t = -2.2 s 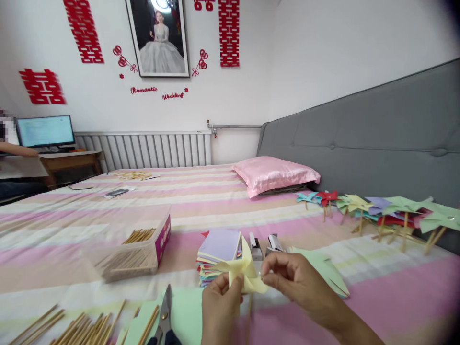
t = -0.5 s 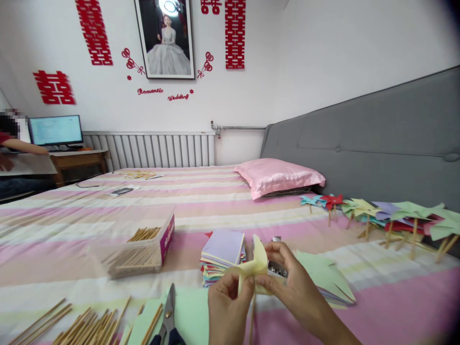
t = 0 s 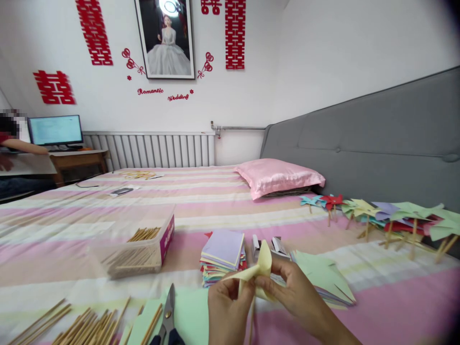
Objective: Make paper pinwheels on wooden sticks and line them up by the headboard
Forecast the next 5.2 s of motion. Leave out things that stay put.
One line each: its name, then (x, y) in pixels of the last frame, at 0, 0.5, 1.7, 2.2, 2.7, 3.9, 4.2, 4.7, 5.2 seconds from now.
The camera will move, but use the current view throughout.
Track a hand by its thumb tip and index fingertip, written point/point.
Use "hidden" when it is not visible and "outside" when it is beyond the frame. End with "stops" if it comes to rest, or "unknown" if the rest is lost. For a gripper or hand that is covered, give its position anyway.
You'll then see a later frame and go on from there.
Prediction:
yellow paper pinwheel: (257, 271) (257, 271) (259, 272) (262, 274) (292, 253) (303, 271) (304, 269) stops
wooden stick: (253, 321) (253, 321) (253, 321) (253, 321) (256, 298) (282, 273) (283, 274) (284, 276) (285, 278)
left hand: (260, 276)/(262, 282) (260, 278)/(256, 276) (266, 286)/(264, 280) (268, 283)/(260, 285) (258, 314)/(251, 312) (274, 285)/(278, 301) (277, 287)/(280, 301) (276, 288)/(281, 302) (277, 289)/(282, 307)
right hand: (256, 275)/(246, 265) (257, 276)/(246, 263) (258, 275)/(248, 268) (258, 283)/(252, 279) (291, 252)/(281, 244) (300, 267)/(296, 268) (303, 268)/(298, 268) (303, 266)/(298, 268) (299, 266)/(298, 267)

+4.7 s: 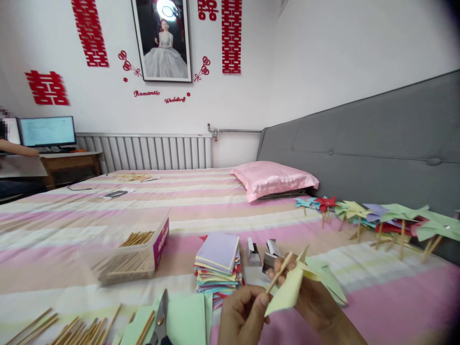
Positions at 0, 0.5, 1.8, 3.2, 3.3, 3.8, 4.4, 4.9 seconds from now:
yellow paper pinwheel: (297, 273) (298, 274) (281, 263) (241, 314) (242, 318) (251, 333) (265, 313) (258, 311)
wooden stick: (275, 280) (276, 281) (265, 291) outside outside outside outside outside
left hand: (268, 292)/(273, 306) (269, 293)/(275, 311) (265, 289)/(271, 300) outside outside outside outside outside
right hand: (294, 270)/(290, 271) (291, 270)/(290, 271) (284, 260)/(276, 253) outside outside outside outside outside

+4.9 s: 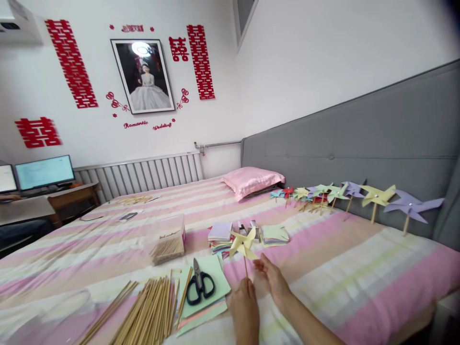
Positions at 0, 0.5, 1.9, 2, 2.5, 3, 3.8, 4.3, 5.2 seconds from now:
right hand: (261, 255)/(254, 262) (254, 254)/(251, 255) (247, 254)/(244, 258) (249, 253)/(247, 255) (257, 233)/(255, 233) (249, 245)/(247, 247) (244, 239)/(243, 239) (243, 238)/(243, 237) (244, 239)/(243, 241)

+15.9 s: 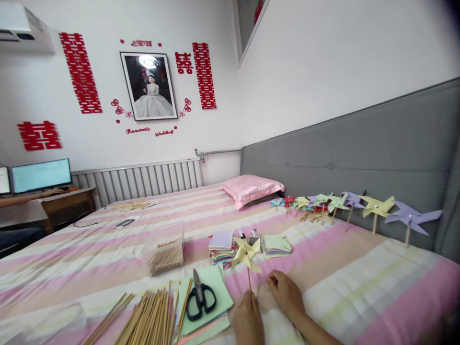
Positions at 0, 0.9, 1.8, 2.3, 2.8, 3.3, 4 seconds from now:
yellow paper pinwheel: (247, 253) (260, 256) (246, 251) stops
right hand: (272, 277)/(270, 282) (272, 278)/(272, 284) (265, 282)/(261, 263) (269, 268)/(264, 281) (254, 261)/(253, 270) (259, 256)/(257, 263) (247, 248)/(246, 249)

